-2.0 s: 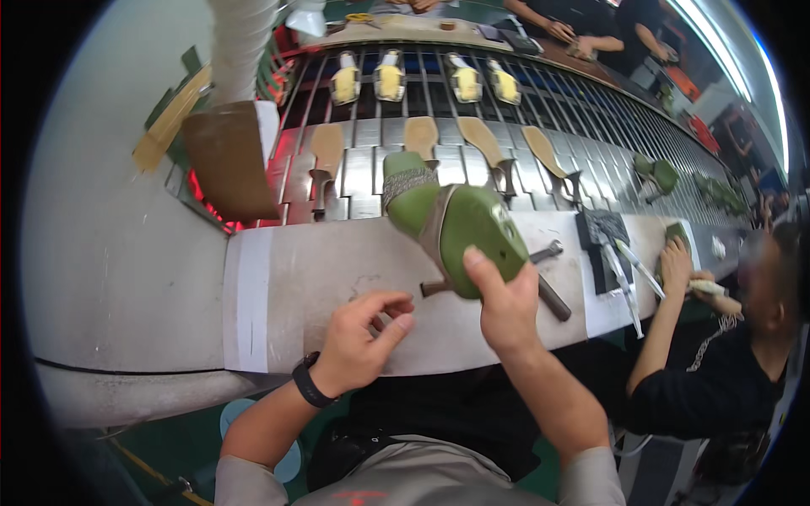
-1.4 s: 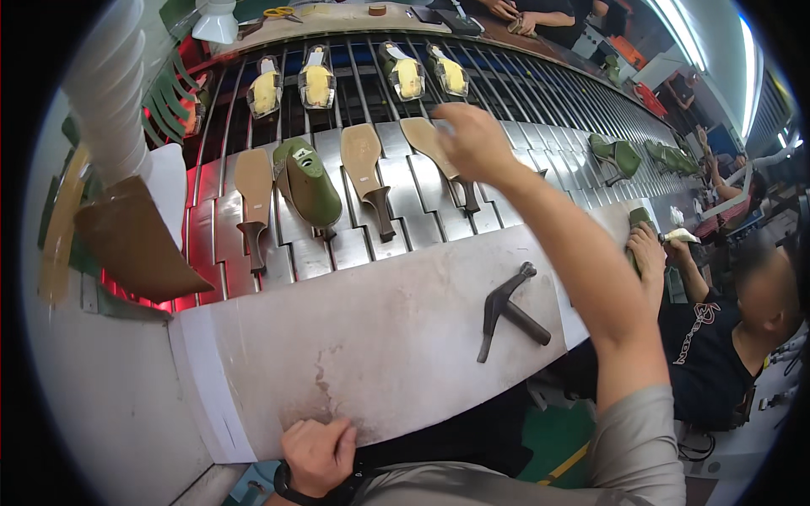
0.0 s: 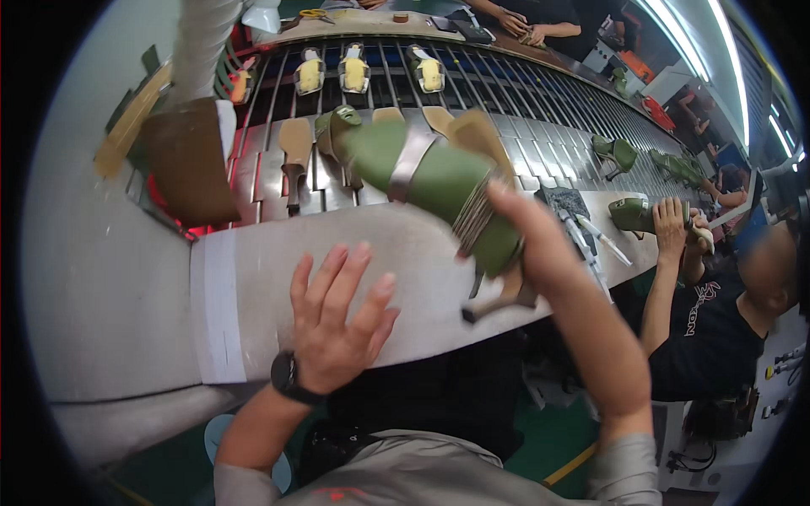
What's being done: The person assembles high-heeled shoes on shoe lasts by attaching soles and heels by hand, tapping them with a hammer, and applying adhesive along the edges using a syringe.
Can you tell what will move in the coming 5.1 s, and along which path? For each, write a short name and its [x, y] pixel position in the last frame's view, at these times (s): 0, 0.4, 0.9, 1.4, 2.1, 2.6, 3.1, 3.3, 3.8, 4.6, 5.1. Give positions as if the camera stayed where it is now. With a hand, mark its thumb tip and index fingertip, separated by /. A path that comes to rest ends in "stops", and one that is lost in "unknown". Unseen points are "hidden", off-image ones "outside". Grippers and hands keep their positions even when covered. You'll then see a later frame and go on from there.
green last with silver strapped upper: [433, 180] [289, 253] [329, 230] [323, 235] [359, 279] [375, 327] [355, 363] [364, 365] [384, 359] [367, 322] [349, 322]
tan sole with silver heel: [494, 164] [410, 240] [403, 244] [456, 296] [440, 368] [430, 406] [394, 410] [401, 409] [394, 415] [378, 393] [388, 327]
left hand: [383, 296]/[383, 262] [289, 264]/[280, 232] [298, 185]/[329, 175] [271, 191]/[313, 176] [330, 239]/[352, 194] [396, 346]/[396, 285] [384, 474]/[400, 338] [395, 468]/[408, 341] [303, 360]/[413, 336] [270, 323]/[389, 300] [331, 256]/[394, 195]
right hand: [490, 174]/[460, 193] [406, 243]/[419, 235] [415, 261]/[414, 287] [479, 352]/[479, 343] [462, 370]/[430, 364] [427, 425]/[396, 412] [402, 427]/[383, 431] [403, 430]/[390, 434] [398, 436]/[380, 409] [393, 403]/[368, 414] [442, 297]/[392, 313]

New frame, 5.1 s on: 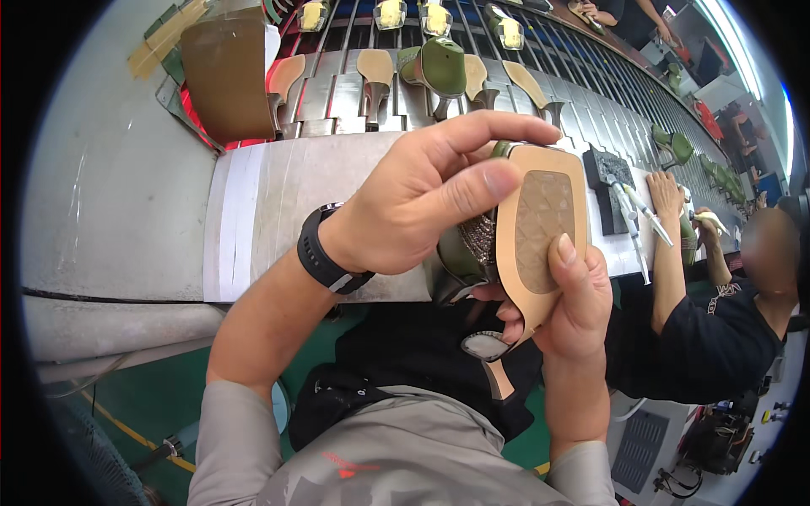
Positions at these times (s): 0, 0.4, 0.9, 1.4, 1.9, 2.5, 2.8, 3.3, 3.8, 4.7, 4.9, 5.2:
green last with silver strapped upper: [473, 240] [480, 235] [397, 285] [393, 268] [375, 253] [399, 257] [439, 263] [535, 244] [378, 239] [341, 227] [345, 245] [374, 243]
tan sole with silver heel: [534, 247] [504, 308] [432, 349] [347, 320] [321, 297] [355, 313] [405, 329] [528, 283] [412, 256] [362, 244] [370, 245] [402, 236]
left hand: [515, 165]/[545, 127] [476, 262]/[518, 207] [410, 303]/[399, 278] [376, 291]/[352, 236] [302, 237]/[286, 208] [395, 322]/[346, 241] [452, 355]/[419, 263] [385, 138]/[436, 163] [377, 135]/[407, 165] [351, 132]/[397, 174] [363, 122]/[402, 161] [403, 127]/[417, 151]
right hand: [564, 231]/[507, 239] [547, 298]/[476, 317] [425, 364]/[420, 379] [389, 342]/[402, 350] [387, 313]/[410, 311] [411, 295]/[440, 249] [449, 334]/[444, 267] [639, 255]/[619, 230] [427, 241]/[438, 179] [373, 219]/[374, 188] [379, 203]/[381, 169] [397, 190]/[417, 158]

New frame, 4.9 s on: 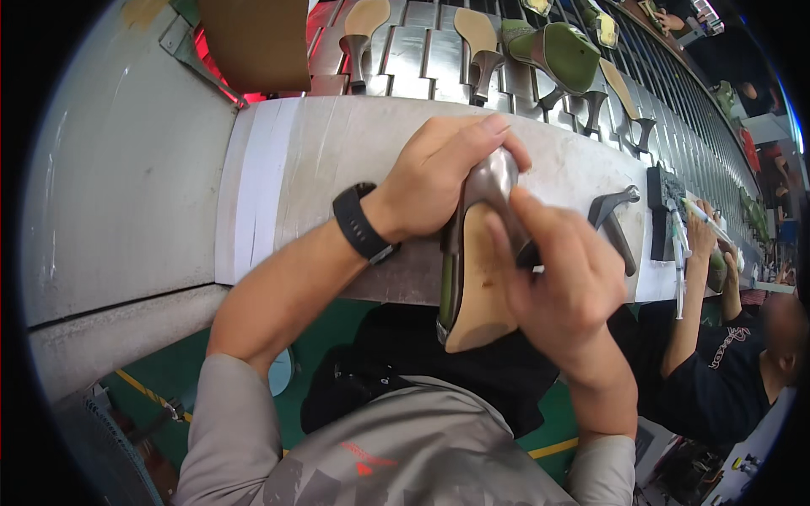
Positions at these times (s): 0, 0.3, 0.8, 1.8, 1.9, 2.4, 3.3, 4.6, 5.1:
green last with silver strapped upper: [452, 259] [470, 249] [474, 245] [476, 254] [477, 255] [470, 254] [479, 232] [498, 237] [506, 229]
tan sole with silver heel: [483, 266] [504, 248] [509, 252] [508, 257] [509, 259] [504, 266] [459, 288] [485, 276] [506, 268]
left hand: [494, 115]/[518, 164] [528, 126]/[528, 151] [515, 105]/[523, 141] [478, 93]/[512, 128] [478, 90]/[512, 128] [522, 140]/[515, 125] [461, 308]/[464, 238] [468, 299]/[498, 220] [499, 263]/[518, 190]
right hand: [498, 218]/[520, 188] [512, 200]/[538, 168] [486, 191]/[495, 201] [481, 197]/[484, 181] [489, 187]/[487, 187] [472, 217]/[486, 184] [473, 270]/[505, 204] [521, 271]/[535, 196] [547, 241]/[572, 183]

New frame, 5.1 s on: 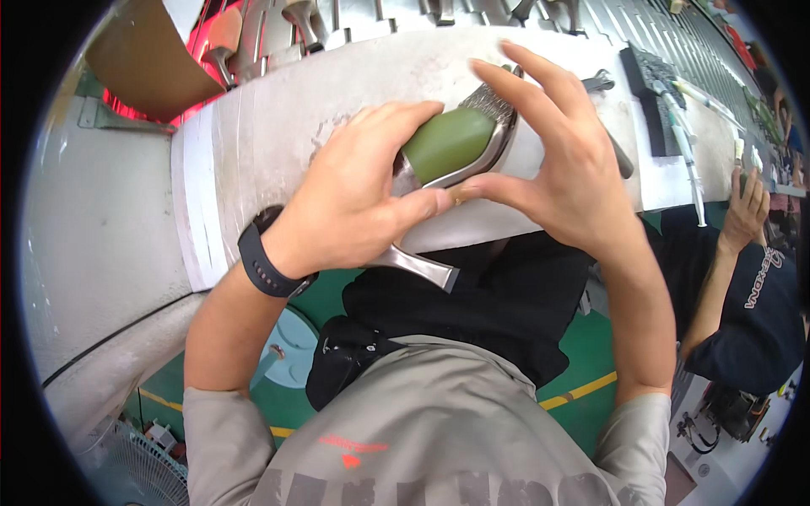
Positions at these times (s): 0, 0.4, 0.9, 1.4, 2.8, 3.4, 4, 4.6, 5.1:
green last with silver strapped upper: [437, 152] [469, 147] [470, 159] [478, 164] [423, 167] [419, 169] [432, 160] [450, 129] [459, 183]
tan sole with silver heel: [449, 199] [497, 166] [497, 167] [495, 181] [409, 225] [428, 214] [419, 223] [487, 132] [548, 188]
dark cobbler's hammer: [607, 120] [564, 117] [618, 144] [616, 130] [471, 302] [440, 319] [608, 233] [583, 109] [753, 409]
left hand: [440, 195]/[439, 105] [476, 197]/[489, 70] [464, 206]/[502, 73] [464, 223]/[487, 78] [434, 173]/[437, 123] [432, 164]/[432, 124] [464, 179]/[442, 102] [474, 172]/[447, 43] [550, 221]/[605, 18]
right hand: [499, 154]/[501, 74] [582, 133]/[571, 83] [567, 138]/[554, 113] [568, 119]/[559, 100] [428, 284]/[444, 239] [406, 287]/[411, 247] [565, 203]/[574, 162] [549, 72]/[535, 78] [730, 413]/[755, 304]

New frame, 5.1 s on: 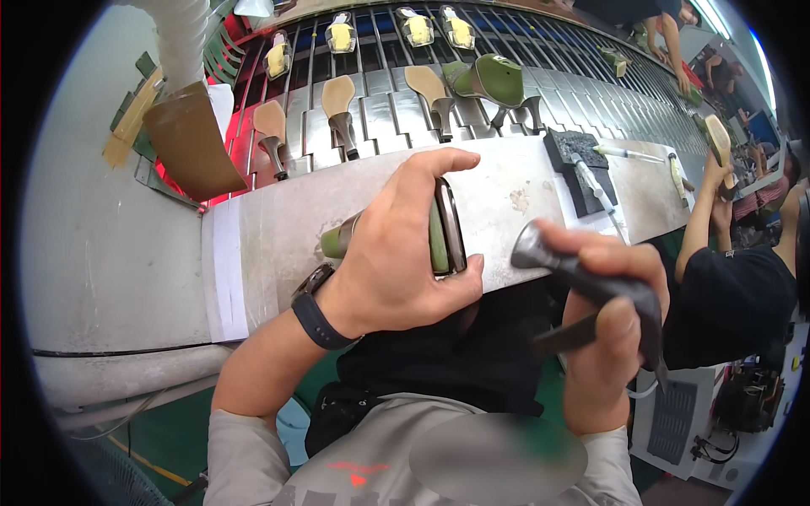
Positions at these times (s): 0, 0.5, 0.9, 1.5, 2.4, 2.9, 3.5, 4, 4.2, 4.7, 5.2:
green last with silver strapped upper: [418, 237] [374, 256] [356, 265] [354, 261] [363, 260] [361, 259] [361, 258] [372, 258] [375, 257] [375, 265] [389, 266]
tan sole with silver heel: [456, 234] [411, 246] [386, 252] [385, 251] [395, 246] [388, 248] [398, 259] [399, 252] [400, 251] [403, 259] [426, 266]
dark cobbler's hammer: [607, 297] [569, 283] [472, 386] [464, 332] [457, 328] [477, 288] [427, 204] [445, 199] [428, 181] [423, 183] [496, 210]
left hand: [466, 253]/[468, 155] [454, 316]/[484, 234] [409, 310]/[381, 270] [395, 310]/[391, 287] [406, 309]/[402, 289] [401, 303]/[396, 281] [402, 308]/[400, 286] [393, 304]/[369, 194] [396, 301]/[374, 196] [387, 306]/[369, 195] [389, 299]/[414, 242]
right hand: [573, 297]/[564, 245] [518, 302]/[504, 270] [437, 390]/[439, 360] [436, 346]/[435, 314] [437, 354]/[436, 317] [463, 290]/[453, 275] [387, 205]/[390, 212] [450, 153]/[433, 172] [422, 132]/[415, 157] [406, 146]/[404, 166] [497, 263]/[489, 239]

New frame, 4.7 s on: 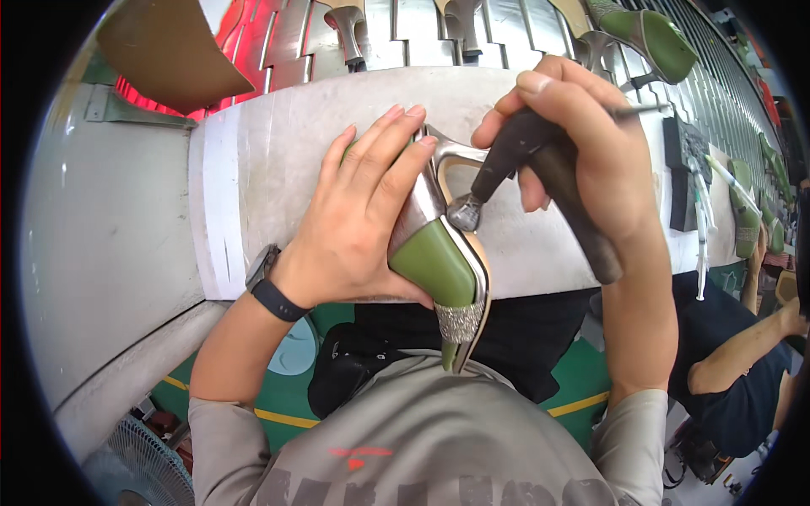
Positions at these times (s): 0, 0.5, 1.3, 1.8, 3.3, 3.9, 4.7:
green last with silver strapped upper: [428, 240] [438, 215] [460, 233] [440, 256] [384, 234] [539, 24] [468, 2]
tan sole with silver heel: [471, 240] [494, 244] [479, 231] [465, 229] [483, 237] [522, 87] [489, 25]
dark cobbler's hammer: [538, 145] [608, 202] [595, 252] [591, 236] [592, 229] stops
left hand: [431, 288]/[439, 135] [435, 277]/[494, 223] [439, 290]/[443, 141] [444, 292]/[448, 155] [497, 277]/[507, 176] [450, 300]/[448, 276] [399, 280]/[410, 253]
right hand: [532, 77]/[516, 109] [583, 267]/[588, 239] [577, 222]/[552, 208] [520, 228]/[535, 205] [670, 332]/[711, 313] [590, 26]/[567, 8] [619, 38]/[621, 33]

